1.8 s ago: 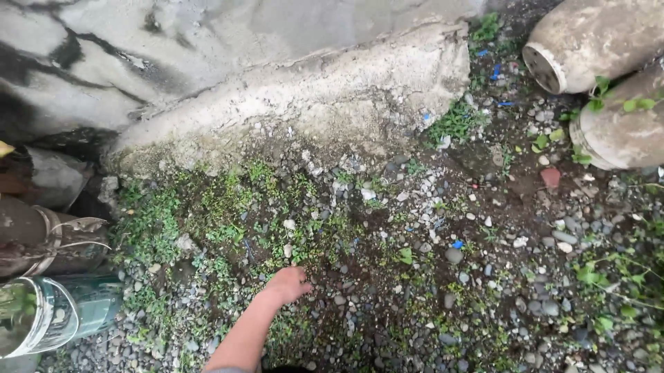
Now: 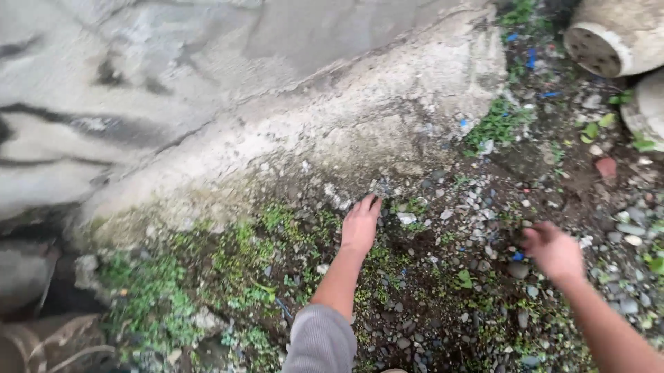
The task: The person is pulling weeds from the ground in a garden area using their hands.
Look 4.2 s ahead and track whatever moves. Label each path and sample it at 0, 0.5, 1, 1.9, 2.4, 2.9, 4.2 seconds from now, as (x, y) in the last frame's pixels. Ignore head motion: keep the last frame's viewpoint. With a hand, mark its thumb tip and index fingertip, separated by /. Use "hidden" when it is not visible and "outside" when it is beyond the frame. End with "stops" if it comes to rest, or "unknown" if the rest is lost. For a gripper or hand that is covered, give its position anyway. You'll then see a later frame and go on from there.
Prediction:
leafy green weed clump: (498, 124) (498, 124) (498, 124) (488, 125) outside hidden hidden
thin weed sprigs: hidden hidden hidden hidden hidden (470, 123) (475, 183)
left hand: (377, 217)/(379, 200) (376, 209)/(372, 209) (430, 296)/(432, 296) (483, 180)/(481, 180) (486, 156)/(483, 125) (469, 142)/(467, 144) (488, 204)/(483, 200)
right hand: (520, 231)/(529, 232) outside (476, 147)/(501, 114) (486, 143)/(477, 142) outside outside (568, 105)/(569, 95)

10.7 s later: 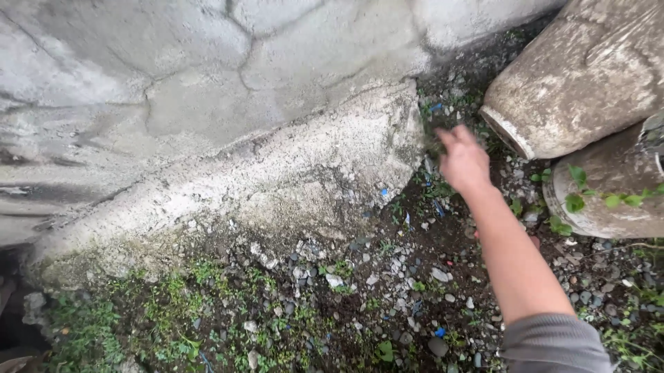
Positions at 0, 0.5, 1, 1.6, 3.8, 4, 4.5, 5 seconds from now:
small green weed tuft: (438, 135) (460, 182) (454, 200) (467, 326) hidden hidden hidden hidden
thin weed sprigs: hidden hidden (386, 338) (456, 320) hidden hidden hidden hidden
right hand: (444, 162)/(437, 136) (470, 194)/(467, 179) (449, 206)/(451, 207) (459, 334)/(456, 329) (270, 332)/(267, 317) outside outside outside

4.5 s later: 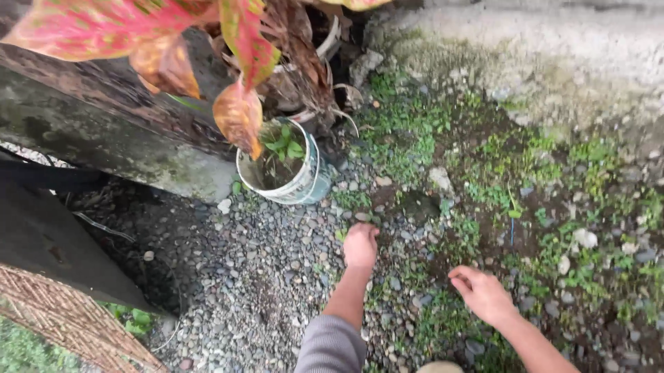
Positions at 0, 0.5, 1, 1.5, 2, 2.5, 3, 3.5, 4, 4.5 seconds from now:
bunch of green weeds: (371, 222) (361, 254) (347, 214) (368, 237) (362, 215) (367, 217) (414, 229) (423, 231) (432, 232) (455, 188)
small handful of weeds: hidden hidden hidden hidden (409, 267) (389, 275) (490, 231) (506, 232) (522, 233) hidden
left hand: (376, 227)/(375, 228) (361, 259)/(360, 253) (358, 230)/(349, 224) (366, 233)/(366, 237) (360, 221)/(359, 217) (362, 223)/(365, 227) (419, 232)/(411, 235) (443, 201)/(437, 203) (438, 247)/(439, 260) (457, 196)/(447, 192)
right hand: (454, 278)/(448, 275) (407, 258)/(401, 246) (411, 244)/(410, 245) (452, 290)/(452, 283) (416, 274)/(410, 264) (402, 278)/(389, 271) (479, 244)/(475, 238) (462, 223)/(472, 226) (512, 238)/(514, 245) (499, 193)/(508, 195)

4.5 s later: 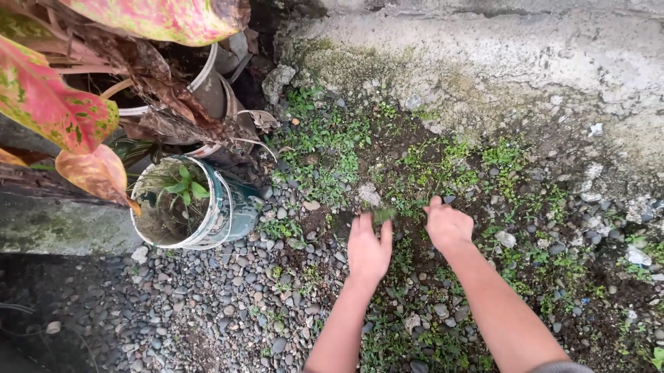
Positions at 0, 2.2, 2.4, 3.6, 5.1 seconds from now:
bunch of green weeds: (382, 216) (455, 143) (456, 149) hidden hidden
left hand: (385, 224)/(377, 219) (443, 160)/(434, 155) (433, 161)/(434, 162) (460, 253)/(457, 252) (480, 243)/(468, 226)
right hand: (427, 213)/(436, 212) outside outside (508, 263)/(517, 271) (623, 285)/(621, 288)

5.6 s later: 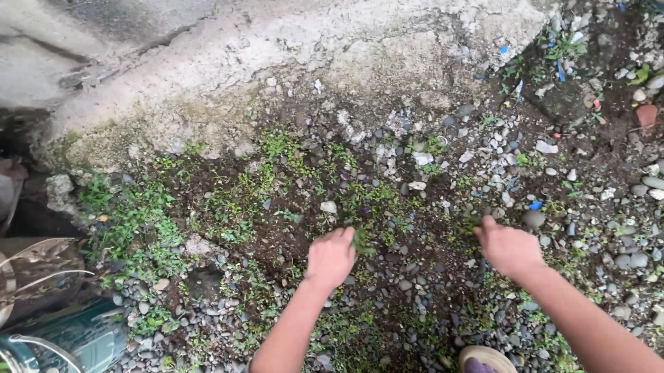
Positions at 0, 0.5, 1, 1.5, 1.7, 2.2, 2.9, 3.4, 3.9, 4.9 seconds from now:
bunch of green weeds: (363, 243) (401, 243) (371, 260) (347, 256) (346, 259) (413, 231) outside hidden hidden hidden
small handful of weeds: (473, 224) (450, 182) (421, 146) (419, 146) (418, 146) (416, 234) outside hidden hidden hidden
left hand: (347, 244)/(351, 238) (387, 250)/(395, 238) (358, 272)/(363, 257) (347, 268)/(341, 259) (353, 271)/(340, 263) (433, 235)/(406, 214) (396, 277)/(387, 251) (350, 307)/(345, 263) (275, 324)/(264, 307) (138, 220)/(135, 196)
right hand: (479, 233)/(486, 231) (459, 196)/(460, 188) (442, 164)/(436, 155) (431, 154)/(434, 149) (433, 155)/(433, 148) (417, 221)/(401, 222) outside (650, 190)/(649, 183) (395, 216)/(391, 218) (292, 314)/(296, 305)

